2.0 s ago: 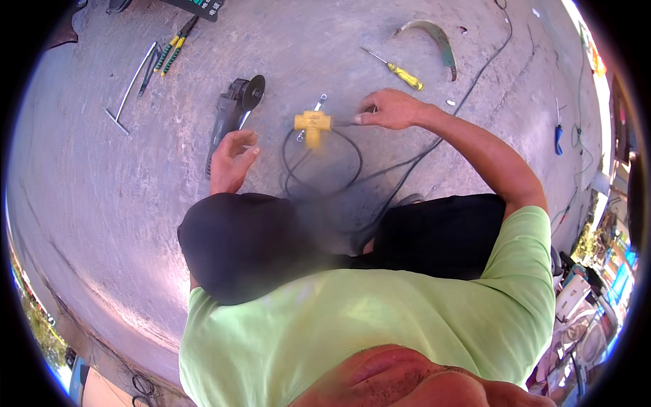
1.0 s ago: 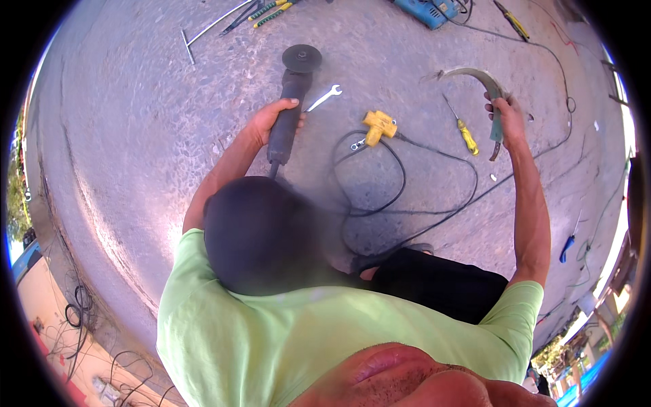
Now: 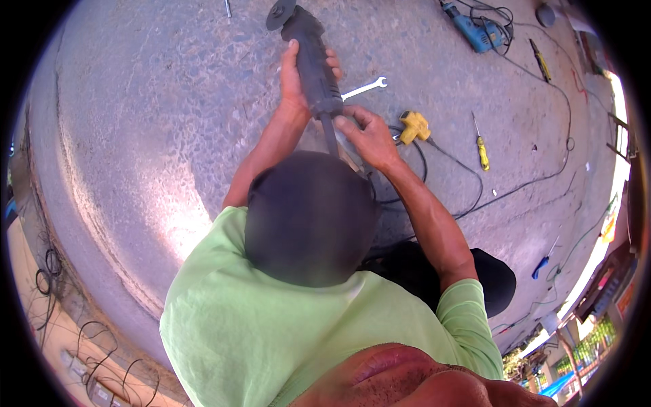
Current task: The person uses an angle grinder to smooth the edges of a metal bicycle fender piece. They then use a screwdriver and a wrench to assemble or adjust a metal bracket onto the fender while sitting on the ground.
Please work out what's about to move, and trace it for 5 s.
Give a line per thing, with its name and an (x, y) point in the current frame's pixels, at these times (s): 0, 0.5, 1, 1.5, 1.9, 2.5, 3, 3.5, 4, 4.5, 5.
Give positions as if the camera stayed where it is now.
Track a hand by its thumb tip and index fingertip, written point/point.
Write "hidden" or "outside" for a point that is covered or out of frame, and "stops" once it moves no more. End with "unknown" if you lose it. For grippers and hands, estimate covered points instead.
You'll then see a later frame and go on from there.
dark angle grinder: (310, 59) (294, 52) (300, 85) (319, 90) (323, 92) (321, 92) (326, 93) (318, 98) (321, 101) stops
curved metal fender piece with green edge: (351, 158) (368, 103) (383, 104) (363, 102) (360, 105) (357, 103) (354, 107) (355, 108) (351, 112) (346, 114) (345, 114)
left hand: (292, 41)/(326, 44) (275, 34)/(308, 41) (306, 98)/(291, 84) (329, 106)/(310, 94) (332, 111)/(313, 99) (330, 112)/(309, 97) (331, 114)/(310, 95) (325, 115)/(310, 99) (330, 120)/(311, 105) stops
right hand: (335, 123)/(338, 113) (362, 111)/(373, 95) (382, 113)/(392, 107) (354, 119)/(371, 112) (350, 122)/(368, 116) (347, 124)/(364, 116) (350, 128)/(367, 120) (353, 132)/(368, 125) (345, 138)/(358, 129) (342, 141)/(352, 132) (343, 141)/(354, 132)

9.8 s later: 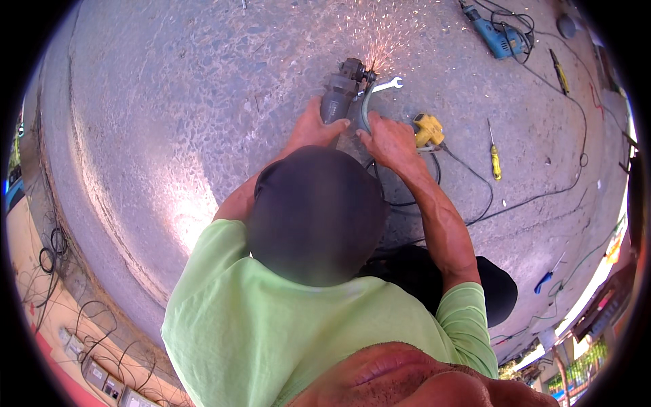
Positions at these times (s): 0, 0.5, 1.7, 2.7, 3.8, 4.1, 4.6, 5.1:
dark angle grinder: (339, 96) (340, 94) (337, 93) (338, 96) (324, 90) (324, 92) (327, 94) (331, 91)
curved metal fender piece with green edge: (364, 110) (364, 109) (367, 109) (365, 108) (380, 108) (394, 105) (433, 106) (449, 100)
left hand: (345, 123)/(328, 103) (347, 122)/(326, 101) (343, 118)/(325, 100) (343, 125)/(327, 105) (326, 111)/(321, 100) (326, 108)/(324, 101) (324, 105)/(327, 106) (329, 102)/(332, 105)
right hand: (363, 135)/(376, 127) (362, 133)/(375, 126) (364, 134)/(377, 125) (362, 132)/(377, 124) (380, 126)/(384, 117) (399, 117)/(399, 109) (445, 94)/(433, 95) (449, 88)/(443, 84)

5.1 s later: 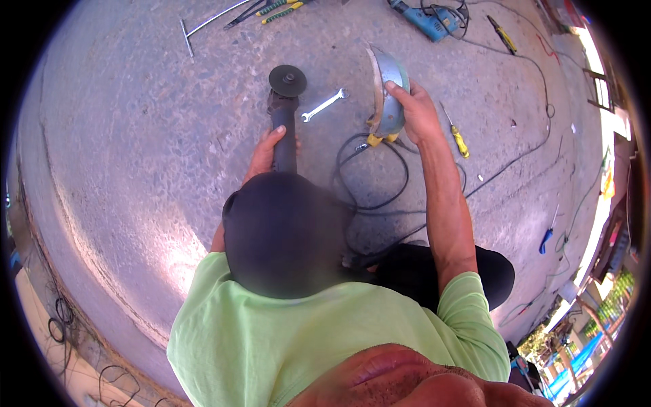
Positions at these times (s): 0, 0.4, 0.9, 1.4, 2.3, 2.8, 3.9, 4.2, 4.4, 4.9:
dark angle grinder: (284, 117) (279, 115) (271, 116) (274, 115) (303, 115) (308, 112) (308, 114) (294, 114) (289, 115) (298, 119)
curved metal fender piece with green edge: (389, 95) (395, 97) (415, 108) (432, 107) (469, 88) (469, 88) (469, 88) (469, 88) (465, 77) (459, 88)
left hand: (283, 128)/(288, 130) (283, 120)/(292, 125) (273, 117)/(293, 122) (273, 117)/(297, 124) (268, 112)/(292, 112) (265, 111)/(290, 112) (273, 114)/(294, 113) (273, 119)/(293, 118) (277, 121)/(300, 128) (283, 124)/(305, 135)
right hand: (388, 83)/(384, 81) (401, 78)/(396, 84) (421, 92)/(421, 98) (443, 87)/(453, 83) (302, 175)/(314, 164) (295, 177)/(307, 161) (322, 172)/(316, 146) (396, 106)/(397, 99) (453, 92)/(460, 88) (460, 103)/(466, 96)

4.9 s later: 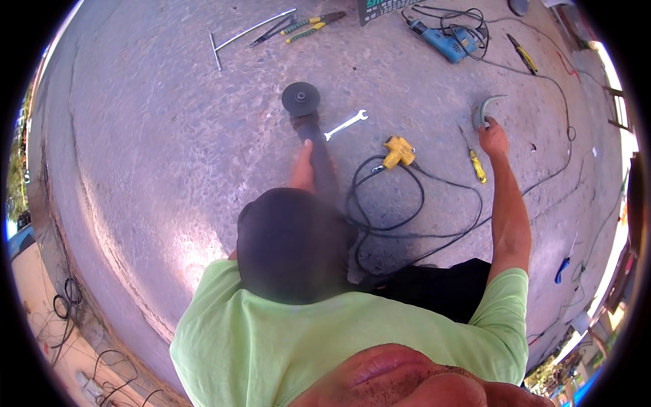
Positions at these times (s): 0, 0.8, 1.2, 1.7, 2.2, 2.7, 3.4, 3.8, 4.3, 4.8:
dark angle grinder: (312, 140) (318, 138) (318, 140) (317, 122) stops
curved metal fender piece with green edge: (480, 112) (455, 110) (457, 95) (441, 92) (395, 124) (412, 152) (407, 146) (408, 147) (401, 140) (404, 133)
left hand: (305, 141)/(326, 154) (313, 140)/(320, 148) (320, 143)/(311, 152) (304, 148)/(299, 156) (330, 81)/(338, 80) (393, 99)/(393, 105) (389, 97)/(389, 101) (403, 119)/(399, 116) (390, 111)/(388, 101) (364, 71)/(372, 76)
right hand: (480, 127)/(487, 120) (470, 102)/(469, 115) (480, 105)/(479, 110) (475, 113)/(477, 113) (438, 150)/(441, 139) (409, 144)/(396, 142) (420, 118)/(392, 131) (424, 121)/(401, 137) (412, 110)/(397, 131) (495, 112)/(484, 113)

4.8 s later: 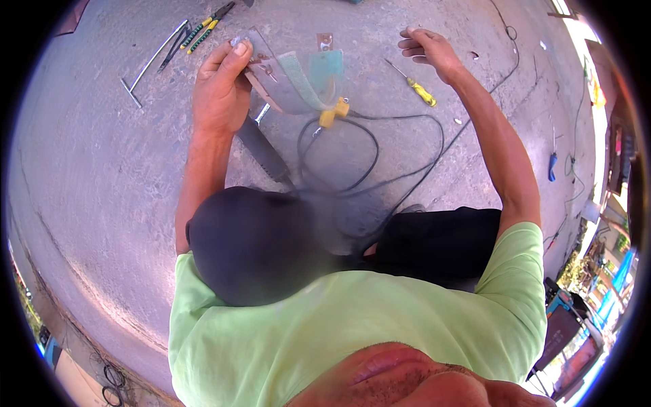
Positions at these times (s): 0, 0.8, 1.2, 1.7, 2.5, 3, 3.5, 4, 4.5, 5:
curved metal fender piece with green edge: (290, 81) (311, 96) (306, 81) (311, 82) (314, 84) (319, 89) (313, 96) (319, 100) (322, 96) (331, 83)
yellow-handled screwdriver: (417, 88) (394, 67) (368, 75) (370, 75) (375, 81) (379, 90) (375, 96) (380, 101) (397, 90) (412, 81)
left hand: (240, 45)/(250, 46) (295, 60)/(305, 66) (286, 40)/(306, 48) (291, 41)/(313, 53) (299, 39)/(319, 54) (312, 44)/(322, 58) (307, 52)/(320, 65) (317, 59)/(327, 74) (319, 55)/(328, 70) (317, 32)/(338, 42)
right hand: (410, 29)/(401, 36) (404, 84)/(411, 77) (397, 90)/(397, 83) (404, 90)/(404, 72) (404, 97)/(401, 77) (404, 104)/(402, 87) (396, 104)/(396, 89) (395, 111)/(395, 109) (400, 97)/(403, 80) (341, 99)/(338, 113)

